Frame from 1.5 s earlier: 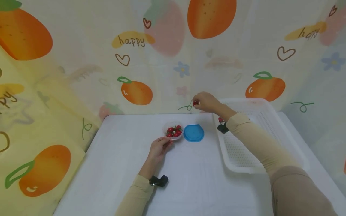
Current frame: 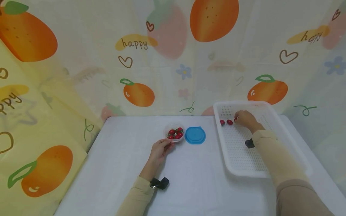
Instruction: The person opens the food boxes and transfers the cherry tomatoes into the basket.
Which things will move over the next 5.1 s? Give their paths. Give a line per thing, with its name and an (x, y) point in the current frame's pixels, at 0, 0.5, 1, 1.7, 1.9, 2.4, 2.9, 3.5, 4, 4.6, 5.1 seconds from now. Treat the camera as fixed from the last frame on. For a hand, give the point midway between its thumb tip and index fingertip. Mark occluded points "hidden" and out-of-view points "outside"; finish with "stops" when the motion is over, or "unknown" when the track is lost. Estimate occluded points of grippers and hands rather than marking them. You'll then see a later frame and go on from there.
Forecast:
red cherry tomato: hidden hidden hidden hidden hidden hidden hidden hidden (174, 131) (179, 117) (193, 104)
right hand: (231, 120) (231, 121) (227, 110) (203, 108) (195, 111) (178, 121) (173, 134) (172, 138) (171, 135) (173, 121) (187, 108)

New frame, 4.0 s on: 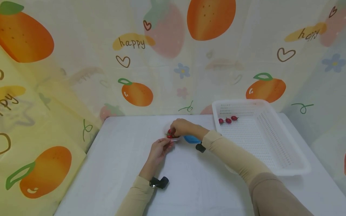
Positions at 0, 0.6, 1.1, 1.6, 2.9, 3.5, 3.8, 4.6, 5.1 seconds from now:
red cherry tomato: (173, 130) (177, 117) (191, 103) (217, 96) (243, 117) (242, 120) stops
right hand: (170, 134) (172, 121) (186, 107) (210, 100) (237, 119) (237, 121) (237, 113) (205, 98) (190, 104)

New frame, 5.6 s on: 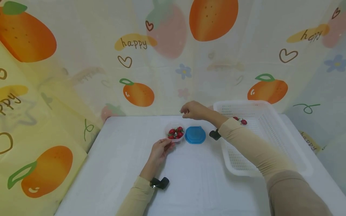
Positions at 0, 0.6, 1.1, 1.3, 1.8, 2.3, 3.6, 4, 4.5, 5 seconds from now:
red cherry tomato: hidden hidden hidden hidden hidden (171, 134) (190, 103) (204, 102) (221, 104) (234, 115)
right hand: (179, 115) (170, 129) (167, 135) (167, 136) (166, 136) (165, 136) (184, 105) (199, 103) (216, 104) (229, 115)

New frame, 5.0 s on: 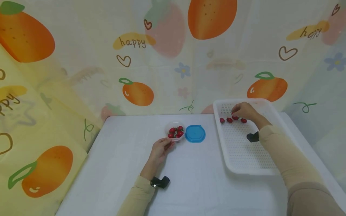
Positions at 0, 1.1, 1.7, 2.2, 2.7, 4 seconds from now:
red cherry tomato: (234, 113) (236, 124) stops
right hand: (228, 114) (229, 122) (225, 106) (208, 100) (187, 107) (174, 132)

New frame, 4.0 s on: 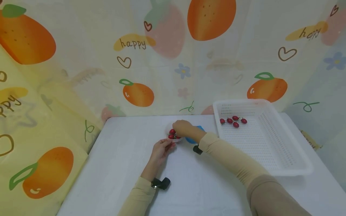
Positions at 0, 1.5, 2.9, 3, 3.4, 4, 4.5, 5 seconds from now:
red cherry tomato: hidden hidden (187, 112) (189, 111) (202, 109) (224, 111) (227, 124) (227, 127)
right hand: (174, 132) (173, 134) (182, 115) (184, 114) (195, 111) (217, 114) (222, 126) (222, 129)

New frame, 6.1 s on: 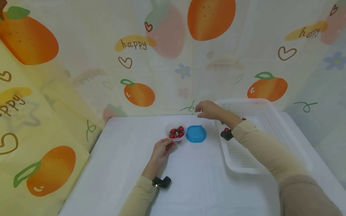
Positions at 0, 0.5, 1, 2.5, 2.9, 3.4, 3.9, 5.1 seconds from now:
red cherry tomato: hidden hidden hidden (179, 129) (183, 123) (191, 114) (205, 109) (246, 111)
right hand: (193, 115) (178, 125) (177, 133) (176, 130) (177, 125) (185, 116) (200, 110) (240, 115)

